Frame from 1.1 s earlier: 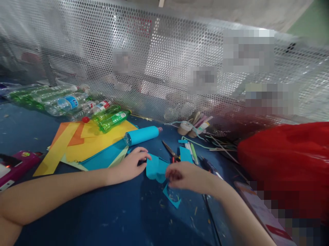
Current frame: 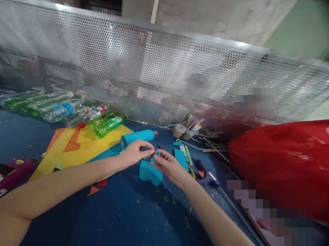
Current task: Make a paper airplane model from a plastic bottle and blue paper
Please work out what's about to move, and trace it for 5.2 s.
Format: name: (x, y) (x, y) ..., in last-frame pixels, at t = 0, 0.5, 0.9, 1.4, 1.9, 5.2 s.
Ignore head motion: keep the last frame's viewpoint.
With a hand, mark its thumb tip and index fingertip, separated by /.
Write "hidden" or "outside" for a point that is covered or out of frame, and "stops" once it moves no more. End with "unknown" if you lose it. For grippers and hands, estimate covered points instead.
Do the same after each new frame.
plastic bottle wrapped in blue paper: (138, 138) (138, 138) (139, 136) (143, 137) (142, 139) (148, 150)
blue paper offcut with hole: (156, 154) (167, 140) (163, 134) (163, 134) hidden hidden
dark blue hot glue gun: (207, 175) (207, 175) (207, 175) (205, 174) (203, 178) (184, 170)
left hand: (154, 151)/(154, 153) (149, 139)/(152, 137) (145, 144)/(140, 129) (144, 143)/(141, 130) (145, 142)/(141, 133) (149, 147)/(147, 142)
right hand: (154, 155)/(155, 156) (164, 143)/(165, 140) (185, 144)/(184, 142) (200, 173)/(208, 188) (206, 181)/(209, 185) (173, 171)/(177, 189)

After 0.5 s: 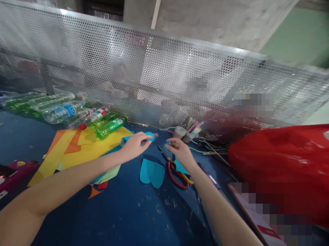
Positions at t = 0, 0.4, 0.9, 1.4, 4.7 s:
plastic bottle wrapped in blue paper: (141, 139) (139, 138) (143, 139) (143, 141) (149, 153)
blue paper offcut with hole: (168, 143) (164, 136) (164, 136) hidden hidden
dark blue hot glue gun: (210, 178) (210, 178) (206, 178) (204, 182) (185, 173)
left hand: (150, 142)/(153, 140) (146, 147)/(141, 131) (144, 146)/(141, 132) (146, 144)/(142, 135) (150, 150)/(148, 144)
right hand: (164, 145)/(165, 142) (185, 147)/(184, 144) (200, 175)/(208, 191) (206, 184)/(210, 188) (174, 173)/(178, 191)

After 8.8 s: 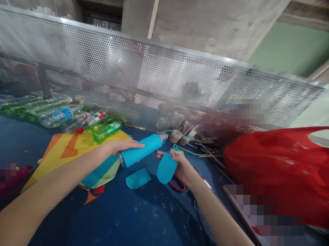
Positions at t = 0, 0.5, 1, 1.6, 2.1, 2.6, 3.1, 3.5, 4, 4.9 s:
rounded blue paper wing: (167, 168) (174, 173) (171, 176) (166, 166) (168, 165) (168, 165) (168, 165) (168, 165) (167, 165) (165, 165)
right hand: (170, 157)/(173, 157) (169, 153)/(166, 160) (164, 166)/(158, 159) (165, 158)/(164, 156) (165, 151)/(166, 154) (165, 151)/(167, 154) (165, 151)/(167, 154) (165, 151)/(167, 155) (164, 152)/(164, 155) (161, 154)/(159, 157)

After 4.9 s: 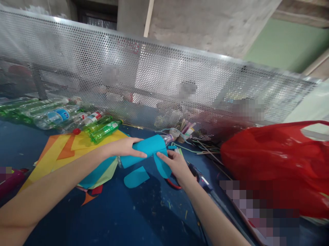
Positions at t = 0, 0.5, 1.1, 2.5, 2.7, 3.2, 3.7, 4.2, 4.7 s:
plastic bottle wrapped in blue paper: (144, 150) (143, 150) (143, 149) (145, 137) (149, 139) (152, 145) (147, 142) (149, 145) (150, 144)
rounded blue paper wing: (162, 163) (162, 161) (162, 158) (154, 120) (142, 122) (141, 135) stops
left hand: (148, 156)/(147, 140) (144, 153)/(144, 140) (146, 153)/(144, 137) (140, 131)/(140, 127) (130, 121)/(133, 121) (134, 143)/(138, 139) (136, 139)/(136, 142) stops
right hand: (158, 153)/(157, 155) (162, 150)/(161, 154) (160, 150)/(159, 152) (152, 155)/(154, 148) (167, 147)/(166, 142) (175, 142)/(172, 141) (189, 161)/(193, 166) (191, 181)/(201, 187) (199, 182)/(200, 183)

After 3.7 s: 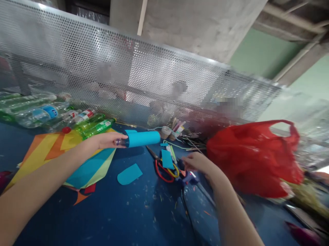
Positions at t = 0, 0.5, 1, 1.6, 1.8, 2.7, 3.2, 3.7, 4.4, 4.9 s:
plastic bottle wrapped in blue paper: (140, 139) (142, 143) (143, 141) (142, 129) (142, 128) (147, 131) (148, 131) (148, 132) (144, 134) (144, 135)
rounded blue paper wing: (131, 132) (133, 135) (133, 133) (131, 125) (131, 125) (136, 129) (136, 129) (136, 129) (134, 131) (133, 131)
dark blue hot glue gun: (189, 176) (187, 172) (192, 171) (165, 153) (153, 155) (158, 156) (161, 155) (161, 156) (172, 159) (190, 161)
left hand: (130, 137)/(129, 140) (130, 139)/(131, 141) (131, 139)/(130, 140) (130, 129)/(130, 131) (132, 131)/(132, 128) (137, 136)/(136, 130) (138, 136)/(138, 133) (138, 136)/(138, 133) (136, 137)/(133, 132) unknown
right hand: (179, 157)/(182, 162) (180, 175)/(189, 180) (187, 176)/(188, 176) (160, 152)/(158, 152) (151, 155)/(147, 159) (153, 158)/(151, 166) (156, 156)/(154, 165) (155, 156)/(154, 167) (171, 154)/(163, 156) (192, 153)/(183, 157)

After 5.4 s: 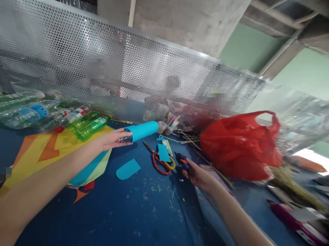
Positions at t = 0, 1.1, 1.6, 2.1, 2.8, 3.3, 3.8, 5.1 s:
plastic bottle wrapped in blue paper: (140, 131) (144, 132) (146, 133) (149, 136) (151, 136) (152, 136) (152, 136) (150, 138)
rounded blue paper wing: (128, 169) (128, 174) (142, 159) (146, 159) (147, 159) (147, 160) (145, 158) (142, 159)
rounded blue paper wing: (130, 128) (131, 128) (132, 128) (135, 131) stops
left hand: (133, 134)/(133, 131) (132, 135)/(133, 131) (134, 137)/(135, 131) (136, 140)/(139, 133) (137, 140)/(140, 135) (139, 144)/(143, 135) (138, 145)/(142, 136) (135, 145)/(140, 134)
right hand: (184, 159)/(183, 162) (138, 166)/(137, 165) (144, 148)/(145, 149) (144, 147)/(146, 150) (146, 145)/(146, 149) (145, 146)/(146, 150) (142, 148)/(141, 149) (144, 147)/(143, 152)

